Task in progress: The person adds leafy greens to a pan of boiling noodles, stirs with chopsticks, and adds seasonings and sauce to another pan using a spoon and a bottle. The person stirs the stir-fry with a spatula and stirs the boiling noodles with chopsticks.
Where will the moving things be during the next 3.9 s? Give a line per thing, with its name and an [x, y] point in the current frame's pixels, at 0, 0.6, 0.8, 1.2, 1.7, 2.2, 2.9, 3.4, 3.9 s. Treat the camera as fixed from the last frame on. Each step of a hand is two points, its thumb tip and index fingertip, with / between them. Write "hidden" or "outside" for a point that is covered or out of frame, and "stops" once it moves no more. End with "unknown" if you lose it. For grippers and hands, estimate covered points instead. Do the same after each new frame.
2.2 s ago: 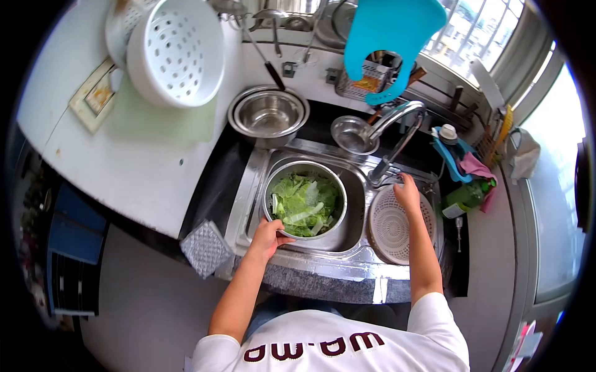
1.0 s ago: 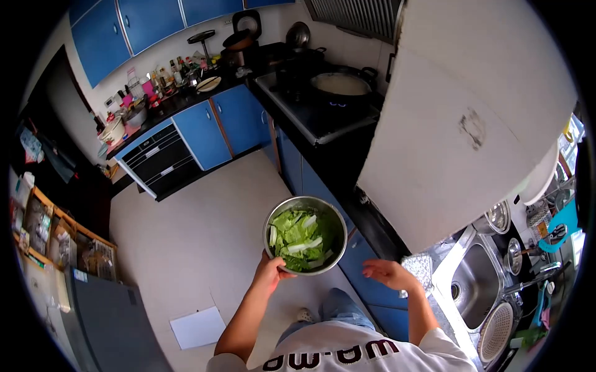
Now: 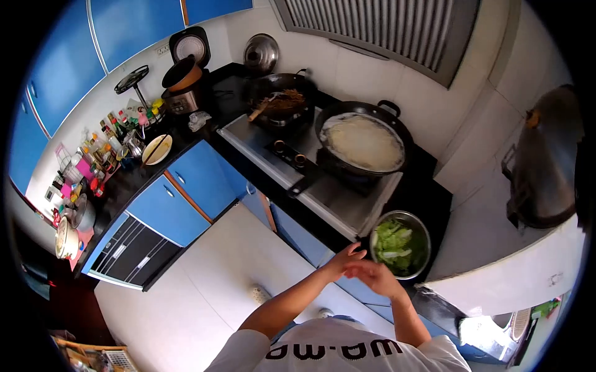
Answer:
pair of dark wooden chopsticks: [155, 150] [155, 150] [155, 150] [155, 150] [155, 150] [160, 145] [206, 96] [347, 132] [371, 122]
brass-rimmed stove knob: [300, 160] [285, 152] [287, 151] [288, 149] [299, 161] stops
left hand: [361, 254]/[360, 244] [193, 236]/[199, 234] [191, 222]/[196, 221] [188, 183]/[193, 183] [172, 171]/[175, 168] [153, 155]/[151, 157] [204, 110]/[213, 114] [250, 145]/[258, 147] [245, 144]/[252, 145]
right hand: [355, 273]/[348, 264] [295, 163]/[305, 155] [296, 162]/[305, 154] [296, 162]/[303, 152] [303, 168]/[309, 156] [247, 165]/[250, 154] [188, 118]/[194, 108] [352, 124]/[353, 128] [371, 114]/[372, 121]

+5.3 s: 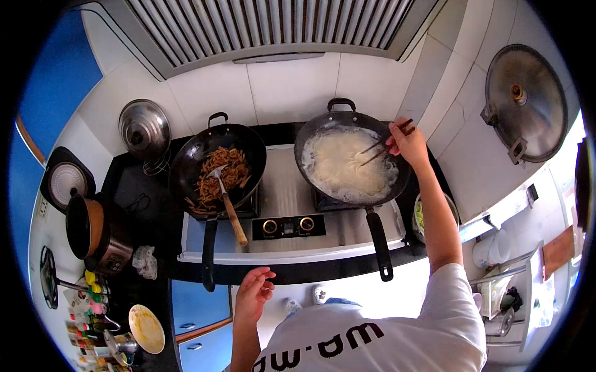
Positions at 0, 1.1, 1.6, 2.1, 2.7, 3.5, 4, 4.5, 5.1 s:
pair of dark wooden chopsticks: [386, 142] [385, 119] [344, 149] [373, 141] [376, 151] [387, 147] [374, 158] [398, 157] [417, 205]
left hand: [261, 277]/[266, 270] [266, 279]/[269, 271] [270, 277]/[274, 269] [265, 277]/[269, 270] [268, 276]/[272, 268] [270, 275]/[276, 268] [273, 277]/[277, 270] [272, 276]/[278, 269] [294, 269]/[300, 264]
right hand: [389, 127]/[391, 135] [381, 112]/[383, 121] [353, 126]/[356, 136] [373, 125]/[376, 133] [377, 139]/[381, 143] [389, 132]/[390, 139] [376, 152]/[379, 154] [413, 158]/[408, 159] [443, 204]/[435, 206]

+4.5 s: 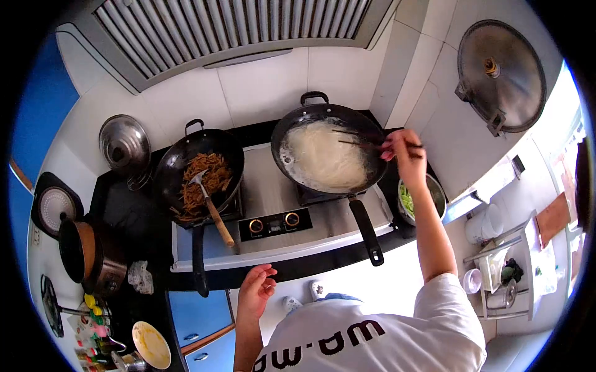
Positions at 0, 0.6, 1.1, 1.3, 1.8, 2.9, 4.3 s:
chopped leafy greens: [406, 198] [406, 198] [406, 198] [406, 198] [406, 198] [415, 201] [426, 188]
pair of dark wooden chopsticks: [372, 140] [399, 187] [356, 157] [367, 146] [335, 184] [297, 218] [297, 222]
white noodles: [325, 155] [325, 155] [328, 153] [328, 153] [340, 156] stops
left hand: [263, 275]/[268, 267] [283, 265]/[289, 259] [278, 268]/[284, 262] [277, 268]/[283, 261] [337, 196]/[363, 202] [301, 214]/[315, 227] [301, 221]/[316, 234]
right hand: [388, 140]/[383, 142] [425, 182]/[417, 185] [363, 152]/[364, 159] [370, 147]/[371, 148] [350, 246]/[341, 232] [415, 194]/[418, 181] [429, 181]/[432, 170]

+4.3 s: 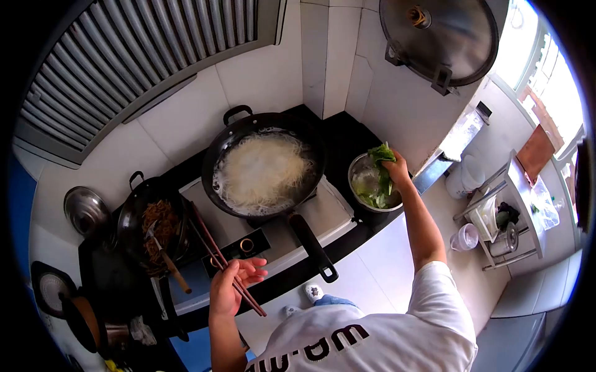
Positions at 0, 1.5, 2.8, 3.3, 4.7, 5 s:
chopped leafy greens: [380, 171] [309, 113] [261, 168] stops
pair of dark wooden chopsticks: [228, 263] [212, 284] [231, 274] [232, 275] [218, 288] [224, 283]
left hand: [232, 262]/[251, 270] [219, 282]/[238, 288] [238, 274]/[257, 281] [239, 274]/[258, 282] [226, 286]/[245, 292] [231, 283]/[249, 290]
right hand: [381, 163]/[382, 150] [301, 105]/[300, 102] [374, 202]/[359, 169] [363, 191]/[361, 177] [281, 153]/[267, 124] [367, 179]/[359, 160]

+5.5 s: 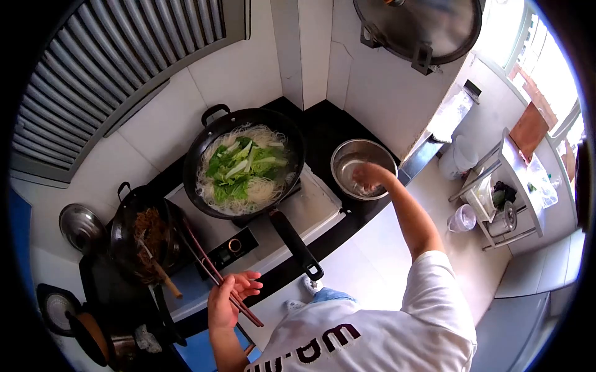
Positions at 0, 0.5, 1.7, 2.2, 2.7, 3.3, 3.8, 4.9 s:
pair of dark wooden chopsticks: [223, 279] [216, 282] [235, 268] [225, 282] [232, 275] [223, 282] [219, 286] [217, 190]
left hand: [228, 276]/[246, 284] [224, 281]/[241, 289] [240, 266]/[257, 276] [235, 280]/[252, 287] [241, 275]/[262, 282] [232, 282]/[255, 286] [227, 285]/[250, 291] [203, 206]/[236, 193]
right hand: [355, 182]/[352, 178] [352, 152]/[351, 148] [339, 110]/[340, 105] [358, 173]/[358, 163] [367, 162]/[364, 158] [366, 166]/[365, 165] [369, 174]/[371, 171] [241, 207]/[233, 198]

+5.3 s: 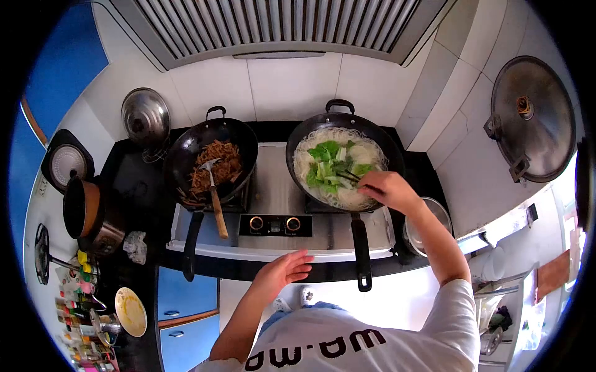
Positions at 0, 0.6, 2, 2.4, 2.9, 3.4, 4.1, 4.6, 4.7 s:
pair of dark wooden chopsticks: [359, 180] [369, 184] [341, 174] [354, 181] [392, 171] [364, 178] [357, 170] [402, 131] [394, 136]
white noodles: [346, 166] [341, 162] [333, 159] [334, 160] [332, 163] [336, 163] [332, 161] [339, 163] [339, 163]
left hand: [289, 253]/[305, 252] [262, 271]/[277, 269] [259, 274]/[271, 270] [256, 275]/[268, 271] stops
right hand: [363, 193]/[367, 186] [380, 188]/[383, 183] [351, 178]/[355, 175] [353, 185]/[358, 179] [393, 159]/[400, 166] [369, 172]/[372, 175] [366, 166]/[370, 166] [405, 115]/[407, 125] [398, 117]/[400, 128]

